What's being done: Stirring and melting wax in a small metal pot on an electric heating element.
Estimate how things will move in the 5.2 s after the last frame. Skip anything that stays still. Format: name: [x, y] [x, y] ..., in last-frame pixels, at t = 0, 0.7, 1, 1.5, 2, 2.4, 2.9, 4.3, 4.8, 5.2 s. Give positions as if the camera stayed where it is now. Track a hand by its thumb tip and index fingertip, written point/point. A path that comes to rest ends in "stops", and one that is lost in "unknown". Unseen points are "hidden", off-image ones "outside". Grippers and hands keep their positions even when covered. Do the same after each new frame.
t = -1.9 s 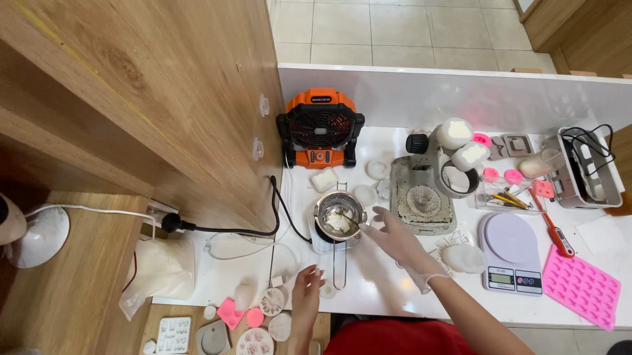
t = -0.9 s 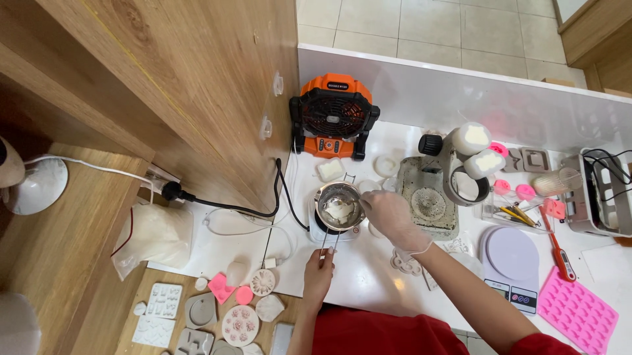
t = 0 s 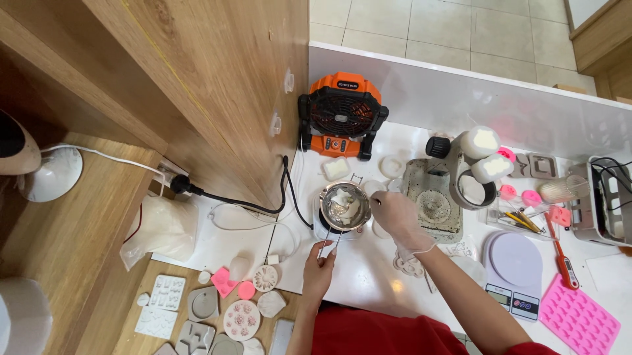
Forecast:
gold metal stirring spoon: [362, 199] [363, 214] [362, 202] [359, 205] [358, 198] [366, 211] [363, 204] [359, 213] [359, 208] [357, 206]
left hand: [333, 255]/[332, 245] [334, 255]/[322, 235] stops

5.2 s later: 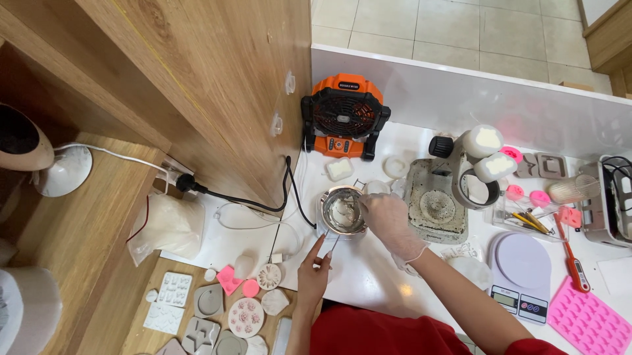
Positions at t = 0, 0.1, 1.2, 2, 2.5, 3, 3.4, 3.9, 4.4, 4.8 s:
right hand: [365, 201]/[369, 207] [363, 203]/[364, 208] [366, 211]/[369, 215] [376, 204]/[379, 211] [374, 202]/[376, 209] [381, 208]/[381, 209] [379, 207]/[380, 210] [374, 203]/[377, 208] [373, 212]/[376, 217] [368, 213]/[368, 214]

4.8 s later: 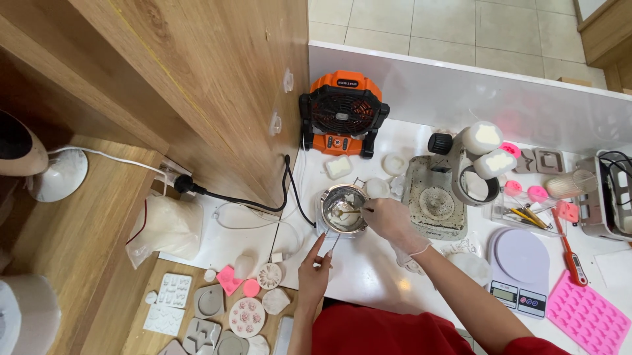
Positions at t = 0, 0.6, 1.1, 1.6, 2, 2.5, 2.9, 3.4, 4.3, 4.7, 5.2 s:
right hand: [367, 212]/[367, 212] [362, 206]/[359, 203] [360, 211]/[357, 204] [366, 210]/[359, 206] [363, 210]/[351, 206] [373, 205]/[352, 203] [367, 201]/[352, 201] [369, 203]/[355, 201] [372, 200]/[371, 202] [376, 199]/[365, 192] [362, 196]/[358, 192]

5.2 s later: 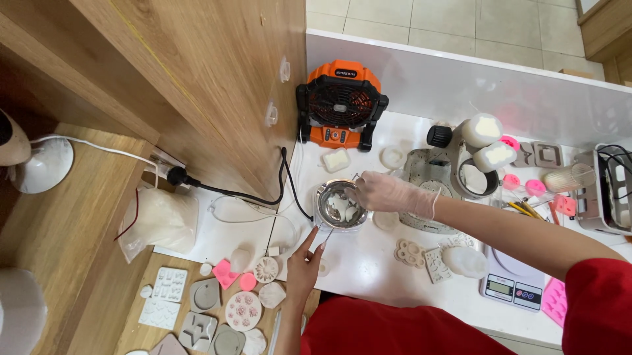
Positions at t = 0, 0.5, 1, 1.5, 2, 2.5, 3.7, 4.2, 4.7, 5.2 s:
left hand: [322, 249]/[317, 229] [319, 249]/[313, 229] [320, 249]/[314, 229] [319, 251]/[314, 230] [322, 251]/[316, 229] [324, 251]/[318, 230] [321, 237]/[296, 217] [323, 250]/[305, 222] [325, 258]/[294, 232] [329, 255]/[297, 232]
right hand: [358, 191]/[355, 186] [372, 188]/[373, 190] [371, 183]/[366, 182] [375, 191]/[377, 195] [384, 203]/[381, 203] [370, 213]/[368, 212] [360, 213]/[364, 220] [353, 198]/[355, 193] [368, 186]/[369, 190] [366, 191]/[365, 194]

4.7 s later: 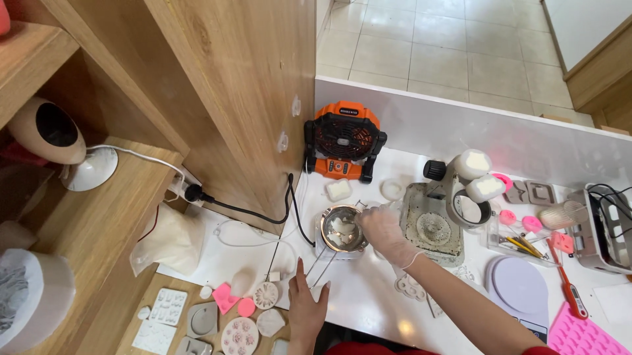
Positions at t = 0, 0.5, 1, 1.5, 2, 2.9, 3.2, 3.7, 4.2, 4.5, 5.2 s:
left hand: [328, 287]/[299, 261] [332, 285]/[302, 261] [331, 280]/[304, 260] [331, 278]/[306, 256] [329, 278]/[310, 254] [324, 275]/[318, 253] [323, 275]/[317, 253] [322, 273]/[317, 250] [323, 273]/[319, 251] [324, 275]/[319, 253] [326, 279]/[321, 257]
right hand: [369, 218]/[370, 221] [368, 222]/[367, 225] [358, 212]/[363, 214] [354, 214]/[359, 216] [351, 211]/[359, 214] [351, 214]/[362, 218] [351, 214]/[362, 218] [352, 214]/[360, 216] [356, 220]/[361, 220] [352, 219]/[361, 222] [375, 222]/[367, 214]

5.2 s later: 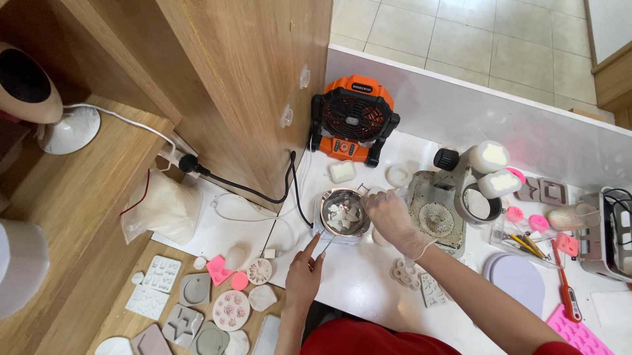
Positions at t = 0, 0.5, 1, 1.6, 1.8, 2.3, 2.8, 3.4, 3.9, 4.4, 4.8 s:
gold metal stirring spoon: [360, 202] [347, 211] [349, 210] [358, 210] [356, 218] [349, 215] [353, 207] [352, 212] [353, 215] [362, 201] [358, 207]
left hand: [321, 258]/[318, 235] [321, 258]/[317, 235] [319, 258]/[315, 235] [319, 259]/[316, 237] [322, 258]/[312, 233] [320, 255]/[317, 232] [321, 254]/[306, 230] [389, 289]/[395, 249] [396, 267]/[396, 232] [316, 255]/[298, 235] [321, 252]/[309, 244]
right hand: [378, 205]/[370, 196] [362, 212]/[350, 206] [362, 207]/[351, 204] [364, 210]/[364, 205] [365, 218]/[373, 220] [359, 212]/[365, 215] [373, 212]/[371, 212] [368, 214]/[366, 213] [368, 214]/[369, 219] [372, 202]/[375, 201] [368, 209]/[371, 214]

